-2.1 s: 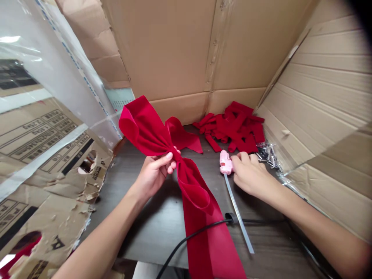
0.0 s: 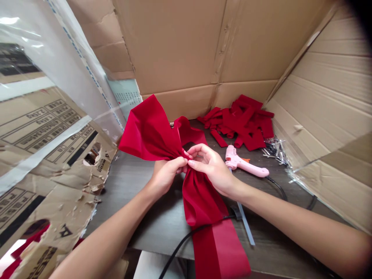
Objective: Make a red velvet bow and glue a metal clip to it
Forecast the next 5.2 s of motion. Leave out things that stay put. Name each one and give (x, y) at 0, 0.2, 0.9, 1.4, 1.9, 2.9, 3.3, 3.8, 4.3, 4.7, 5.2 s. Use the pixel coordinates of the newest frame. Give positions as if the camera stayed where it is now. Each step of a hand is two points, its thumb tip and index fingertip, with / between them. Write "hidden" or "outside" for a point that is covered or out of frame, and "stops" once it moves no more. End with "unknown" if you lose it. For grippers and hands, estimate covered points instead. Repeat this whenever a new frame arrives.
red velvet bow: (187, 159) (188, 160) (190, 158) (187, 167) (183, 162) (181, 165) (182, 167) (184, 167) (182, 167) (179, 170) (178, 170)
left hand: (187, 162)/(185, 165) (189, 161)/(189, 163) (192, 159)/(188, 161) (195, 168)/(195, 161) (186, 161)/(179, 157) (179, 168)/(184, 166) (184, 171)/(184, 168) (183, 171)/(186, 170) (183, 170)/(182, 175) (179, 175)/(181, 177) (178, 172)/(180, 176)
right hand: (187, 162)/(191, 155) (189, 163)/(197, 155) (193, 155)/(192, 153) (184, 123)/(178, 126) (201, 95)/(198, 98) (195, 165)/(184, 171) (196, 170)/(186, 174) (200, 172)/(188, 178) (168, 130)/(169, 127) (166, 129)/(167, 126) (164, 131)/(166, 128)

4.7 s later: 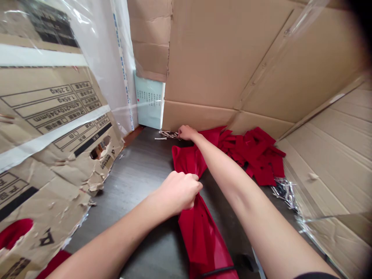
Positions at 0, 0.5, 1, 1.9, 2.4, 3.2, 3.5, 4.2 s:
red velvet bow: (193, 188) (193, 188) (194, 189) (194, 205) (193, 205) (203, 193) (208, 207) (208, 207)
metal hair clip: hidden hidden hidden hidden hidden (230, 187) (225, 190) (224, 200)
thin dark metal strip: hidden hidden (172, 143) (150, 156) stops
left hand: (189, 192)/(191, 195) (189, 189)/(190, 194) (190, 191)/(192, 194) (194, 200)/(196, 198) (196, 201)/(196, 197) (198, 187)/(197, 191) (220, 204)/(224, 180) (214, 209)/(224, 197)
right hand: (177, 137)/(179, 134) (175, 138)/(177, 136) (176, 144)/(179, 147) (167, 144)/(161, 145) (162, 141)/(164, 139) (228, 194)/(230, 193) (227, 202)/(225, 191) (212, 209)/(227, 210)

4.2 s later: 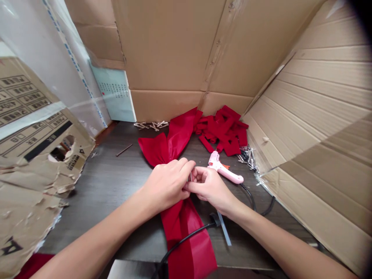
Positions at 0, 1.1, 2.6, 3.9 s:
pink hot glue gun: (221, 167) (232, 144) (216, 164) (217, 165)
metal hair clip: (191, 176) (177, 158) (178, 163) (178, 163)
left hand: (184, 185)/(192, 173) (185, 171)/(181, 147) (187, 176)/(182, 153) (187, 176)/(183, 154)
right hand: (180, 185)/(193, 184) (225, 160)/(221, 154) (204, 174)/(207, 180) (205, 175)/(207, 180)

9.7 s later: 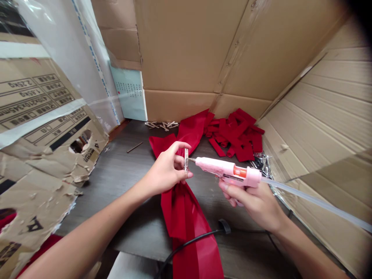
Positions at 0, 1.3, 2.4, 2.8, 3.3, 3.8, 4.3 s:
red velvet bow: (177, 183) (177, 183) (177, 183) (177, 183) (176, 170) (188, 165) (192, 170)
pink hot glue gun: (231, 170) (230, 160) (242, 183) stops
metal hair clip: (186, 160) (179, 148) (205, 179) (205, 174) (187, 171) (201, 165) (199, 170)
left hand: (194, 175)/(191, 152) (188, 161)/(182, 135) (215, 206)/(216, 167) (198, 179)/(197, 153) (176, 170)/(170, 178) (196, 165)/(187, 165) (201, 172)/(190, 168)
right hand: (218, 183)/(219, 189) (239, 171)/(233, 166) (205, 184)/(203, 183) (204, 179)/(201, 179) (185, 173)/(189, 175) (198, 169)/(199, 170) (196, 175)/(200, 177)

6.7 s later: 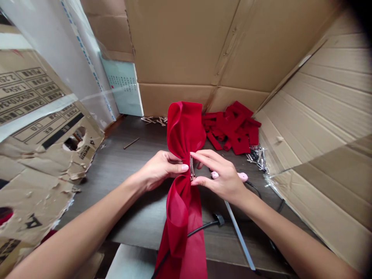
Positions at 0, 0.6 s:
left hand: (195, 170)/(195, 164) (192, 171)/(187, 171)

